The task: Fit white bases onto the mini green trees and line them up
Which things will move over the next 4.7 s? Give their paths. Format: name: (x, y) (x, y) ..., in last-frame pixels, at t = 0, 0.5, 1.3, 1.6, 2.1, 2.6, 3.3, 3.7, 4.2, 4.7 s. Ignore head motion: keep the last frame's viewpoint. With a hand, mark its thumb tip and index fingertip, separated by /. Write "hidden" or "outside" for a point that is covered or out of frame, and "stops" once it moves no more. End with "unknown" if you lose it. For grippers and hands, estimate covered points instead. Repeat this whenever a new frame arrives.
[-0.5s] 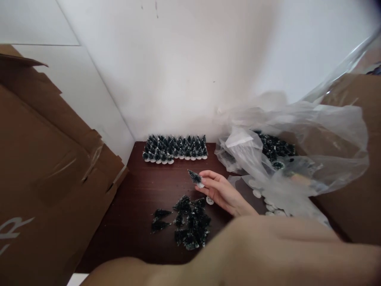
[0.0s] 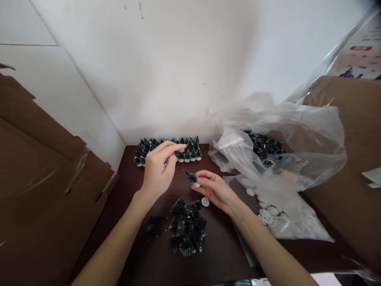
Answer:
mini green tree with white base: (191, 177) (190, 176) (188, 174) (186, 174) (181, 178) (170, 173) (169, 167) (170, 167) (171, 163) (171, 161)
left hand: (173, 155)/(186, 150) (187, 174)/(189, 172) (186, 177)/(187, 170) (188, 182)/(188, 169) (189, 184)/(188, 172) (173, 176)/(176, 166) (168, 172)/(168, 159) (170, 173)/(166, 177) (171, 176)/(171, 172) (173, 178)/(173, 168)
right hand: (197, 180)/(198, 176) (195, 178)/(198, 172) (193, 182)/(195, 174) stops

